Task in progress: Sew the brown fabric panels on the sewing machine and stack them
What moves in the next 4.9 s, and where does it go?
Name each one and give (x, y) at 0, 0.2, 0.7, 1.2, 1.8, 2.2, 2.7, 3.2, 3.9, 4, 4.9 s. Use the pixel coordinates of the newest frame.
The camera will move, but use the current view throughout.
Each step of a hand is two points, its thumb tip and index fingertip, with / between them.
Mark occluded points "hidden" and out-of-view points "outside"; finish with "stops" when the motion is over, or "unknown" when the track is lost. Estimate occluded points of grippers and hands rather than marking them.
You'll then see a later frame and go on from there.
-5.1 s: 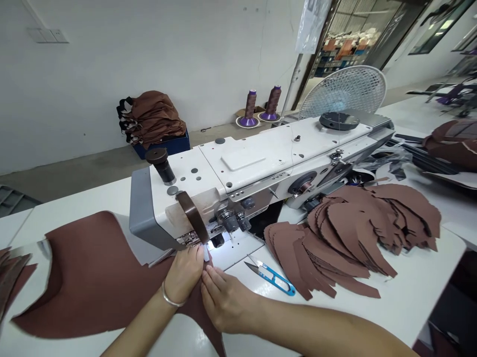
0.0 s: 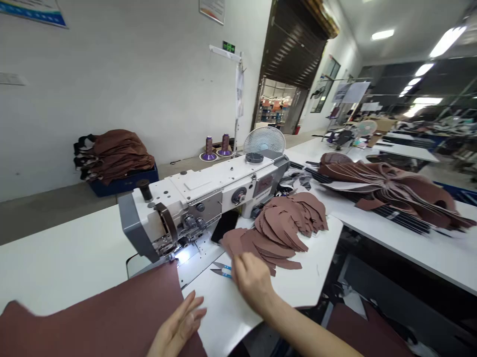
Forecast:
large brown fabric panel: (104, 325) (80, 344) (77, 355) (84, 349) (92, 337) (99, 336) (100, 334) (96, 326) (92, 331) (90, 327) (84, 315)
small curved brown-grey fabric piece: (233, 252) (177, 296) (152, 275) (151, 276) (152, 275) (153, 285) (155, 285) (160, 277) (168, 273) stops
left hand: (187, 311)/(198, 293) (186, 293)/(191, 288) (165, 281)/(174, 271) (165, 283)/(172, 271) (167, 282)/(175, 271) (167, 281)/(173, 272) (167, 280)/(174, 269) (163, 279)/(171, 271) (168, 273)/(172, 276) (171, 271)/(174, 276) (170, 281)/(175, 288)
right hand: (235, 264)/(235, 268) (185, 347)/(185, 330) (181, 331)/(176, 321) (178, 308)/(173, 302) (179, 308)/(174, 300) (181, 302)/(177, 298) (180, 298)/(179, 297) (182, 297)/(176, 292) (181, 292)/(174, 285) (180, 291)/(174, 284) (181, 299)/(175, 290)

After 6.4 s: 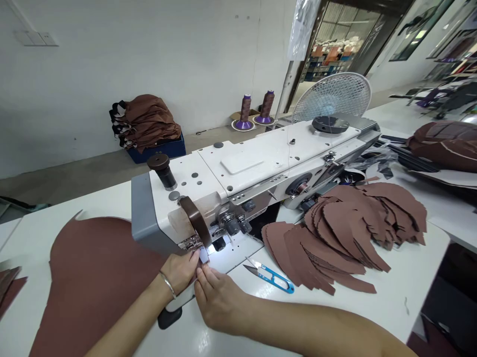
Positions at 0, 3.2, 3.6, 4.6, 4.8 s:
small curved brown-grey fabric piece: hidden (474, 177) outside (157, 307) (170, 298)
right hand: (200, 294)/(195, 281) (453, 196)/(448, 204) outside outside/(169, 337) (192, 330)/(184, 316)

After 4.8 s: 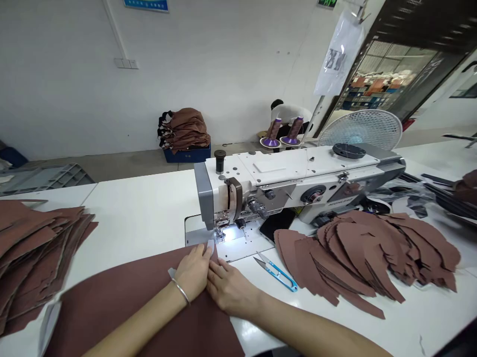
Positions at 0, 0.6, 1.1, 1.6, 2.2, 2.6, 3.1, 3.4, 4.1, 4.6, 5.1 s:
large brown fabric panel: (134, 300) (159, 275) (157, 274) (157, 273) (165, 263) (165, 260) (166, 256) (165, 255) (163, 249) (161, 243) (160, 237)
small curved brown-grey fabric piece: (194, 261) (206, 248) (206, 247) (212, 254) (216, 246) (216, 242) (218, 243) (218, 242) (221, 240) stops
left hand: (203, 264)/(212, 249) (217, 250)/(222, 240) (218, 249)/(222, 241) (218, 259)/(222, 259) (219, 252)/(224, 246) (218, 249)/(223, 245) (209, 244)/(219, 243) (212, 243)/(218, 242) (216, 245)/(218, 248) (215, 237)/(218, 238) (219, 239)/(220, 238)
right hand: (208, 288)/(202, 277) (220, 265)/(214, 256) (220, 266)/(213, 257) (224, 279)/(221, 271) (226, 270)/(221, 262) (224, 265)/(220, 259) (227, 272)/(223, 263) (225, 269)/(221, 259) (224, 266)/(219, 254) (225, 268)/(221, 258) (223, 273)/(220, 263)

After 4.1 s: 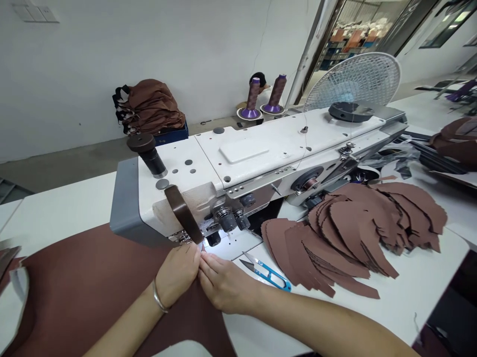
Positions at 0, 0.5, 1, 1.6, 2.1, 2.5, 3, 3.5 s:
large brown fabric panel: (112, 288) (104, 284) (99, 277) (96, 268) (95, 259) (99, 255) (99, 259) (110, 256)
left hand: (193, 256)/(197, 257) (190, 248)/(195, 246) (192, 253)/(196, 248) (187, 248)/(191, 246) (183, 246)/(190, 243) (184, 243)/(190, 239) (183, 240)/(191, 236) (162, 297)/(178, 272)
right hand: (204, 284)/(196, 269) (205, 288)/(198, 275) (202, 295)/(197, 283) (194, 290)/(189, 277) (191, 278)/(185, 266) (190, 274)/(184, 261) (192, 279)/(184, 267) (189, 280)/(182, 265)

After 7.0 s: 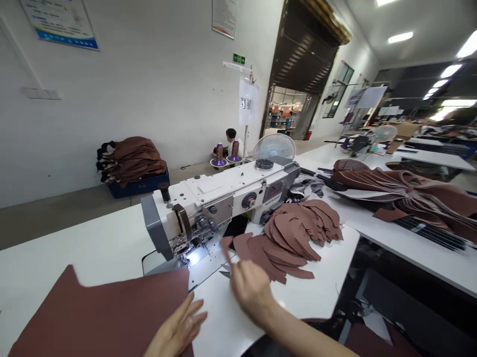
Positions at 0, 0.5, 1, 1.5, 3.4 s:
large brown fabric panel: hidden (84, 348) (96, 344) (113, 336) (119, 326)
small curved brown-grey fabric piece: (227, 253) (148, 282) (157, 286) (162, 286) (176, 278)
right hand: (235, 274)/(235, 278) outside/(180, 352) (183, 311)/(176, 302) (192, 300)/(185, 295) (194, 293)/(195, 296)

